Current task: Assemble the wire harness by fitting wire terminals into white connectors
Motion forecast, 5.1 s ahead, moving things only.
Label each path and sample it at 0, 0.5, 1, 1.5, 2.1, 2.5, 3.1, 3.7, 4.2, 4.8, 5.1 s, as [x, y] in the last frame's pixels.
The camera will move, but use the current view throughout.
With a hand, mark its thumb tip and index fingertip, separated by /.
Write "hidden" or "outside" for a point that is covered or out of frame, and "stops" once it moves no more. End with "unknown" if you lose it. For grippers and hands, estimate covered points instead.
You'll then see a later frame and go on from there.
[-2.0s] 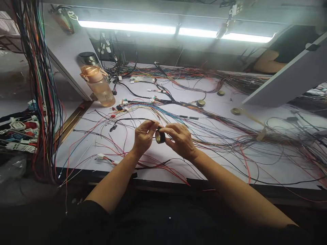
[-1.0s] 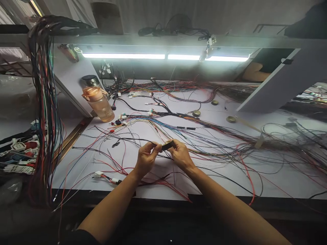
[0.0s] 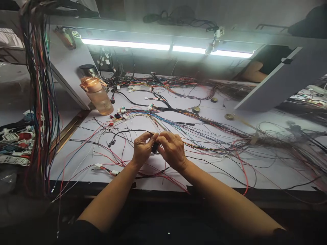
black tape roll: [155, 146] [166, 141] [167, 140] [165, 138] [168, 140] [170, 141] [185, 140] [173, 138] [172, 142] [171, 148] [180, 144]
black taped wire branch with black connectors: [136, 130] [138, 133] [138, 131] [136, 133] [134, 139] [148, 115] [152, 124] [146, 128] [137, 124] [143, 120] [149, 129]
left hand: [158, 136]/[158, 137] [158, 135]/[158, 133] [160, 137]/[161, 141] [159, 137]/[161, 137] [168, 135]/[167, 136] [176, 128]/[172, 131] [174, 130]/[172, 131] [172, 136]/[170, 136] [179, 136]/[175, 136] [177, 133]/[173, 134] [174, 133]/[171, 134]
right hand: [159, 144]/[156, 142] [166, 138]/[167, 139] [167, 138]/[165, 140] [170, 141]/[169, 142] [166, 148]/[165, 141] [171, 138]/[172, 134] [185, 138]/[187, 139] [180, 142]/[181, 134] [167, 143]/[169, 148] [173, 143]/[173, 141] [181, 140]/[180, 141]

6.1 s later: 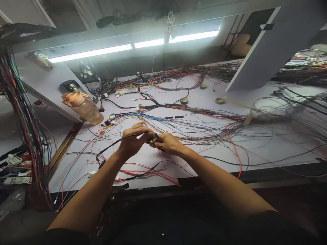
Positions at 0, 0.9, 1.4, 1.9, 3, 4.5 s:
black tape roll: [153, 140] [157, 134] [160, 135] [151, 139] hidden hidden
black taped wire branch with black connectors: [117, 141] [123, 142] [131, 152] [121, 139] [117, 142] [125, 144]
left hand: [153, 133]/[153, 134] [155, 129]/[156, 130] [159, 134]/[161, 133] [153, 126]/[151, 128] [153, 132]/[151, 133] [154, 138]/[152, 135]
right hand: [154, 142]/[154, 144] [155, 141]/[153, 130] [158, 139]/[154, 129] [155, 140]/[153, 132] unknown

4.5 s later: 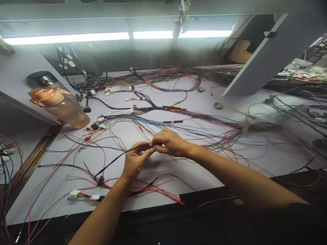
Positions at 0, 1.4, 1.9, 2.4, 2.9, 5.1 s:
black taped wire branch with black connectors: [118, 157] [105, 152] [106, 154] [113, 146] [113, 158] [113, 158]
left hand: [153, 149]/[150, 144] [143, 142]/[143, 142] [143, 142]/[145, 144] [106, 137]/[120, 138] [77, 150]/[102, 150] [93, 142]/[99, 141]
right hand: [155, 147]/[152, 147] [156, 114]/[156, 110] [145, 147]/[148, 146] [151, 155]/[151, 154] [146, 164]/[143, 158] [148, 163]/[142, 164]

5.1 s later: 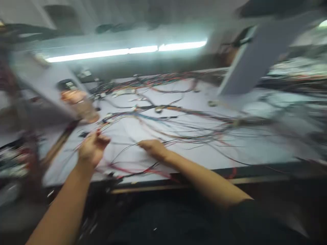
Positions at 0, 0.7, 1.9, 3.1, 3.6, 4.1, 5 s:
black taped wire branch with black connectors: [115, 142] [110, 176] [126, 172] [125, 175] [135, 155] [131, 157] [125, 165]
red and black wire branch with white connectors: [135, 174] [135, 174] [134, 169] [135, 171] [131, 155] [126, 158] [130, 160]
left hand: [101, 129]/[105, 129] [92, 173]/[95, 176] [113, 179]/[116, 176] [116, 177]/[125, 169] unknown
right hand: [142, 149]/[138, 150] [140, 171]/[139, 166] [155, 158]/[150, 154] [146, 168]/[141, 168] [144, 153]/[141, 150] [145, 154]/[142, 152] [156, 158]/[154, 149]

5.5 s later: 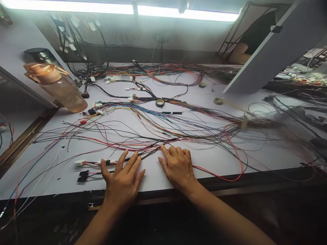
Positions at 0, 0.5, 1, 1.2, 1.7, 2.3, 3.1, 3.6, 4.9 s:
black taped wire branch with black connectors: [125, 165] [122, 168] [125, 155] [125, 156] [129, 155] [129, 159] [120, 163] [119, 165] [120, 176]
red and black wire branch with white connectors: [125, 161] [122, 165] [125, 153] [126, 153] [129, 152] [129, 156] [121, 160] [121, 163] [122, 174]
left hand: [142, 170]/[145, 158] [139, 159]/[140, 158] [138, 149]/[133, 157] [137, 147]/[132, 156] [139, 150]/[136, 154] [140, 156]/[139, 154] [138, 157]/[140, 154] [138, 161]/[140, 158] [127, 176]/[133, 169]
right hand: [160, 157]/[161, 145] [165, 154]/[163, 143] [151, 161]/[147, 146] [155, 157]/[154, 142] [157, 157]/[156, 140] [156, 157]/[157, 139] [151, 164]/[149, 162] [156, 158]/[152, 151] [145, 166]/[142, 167]

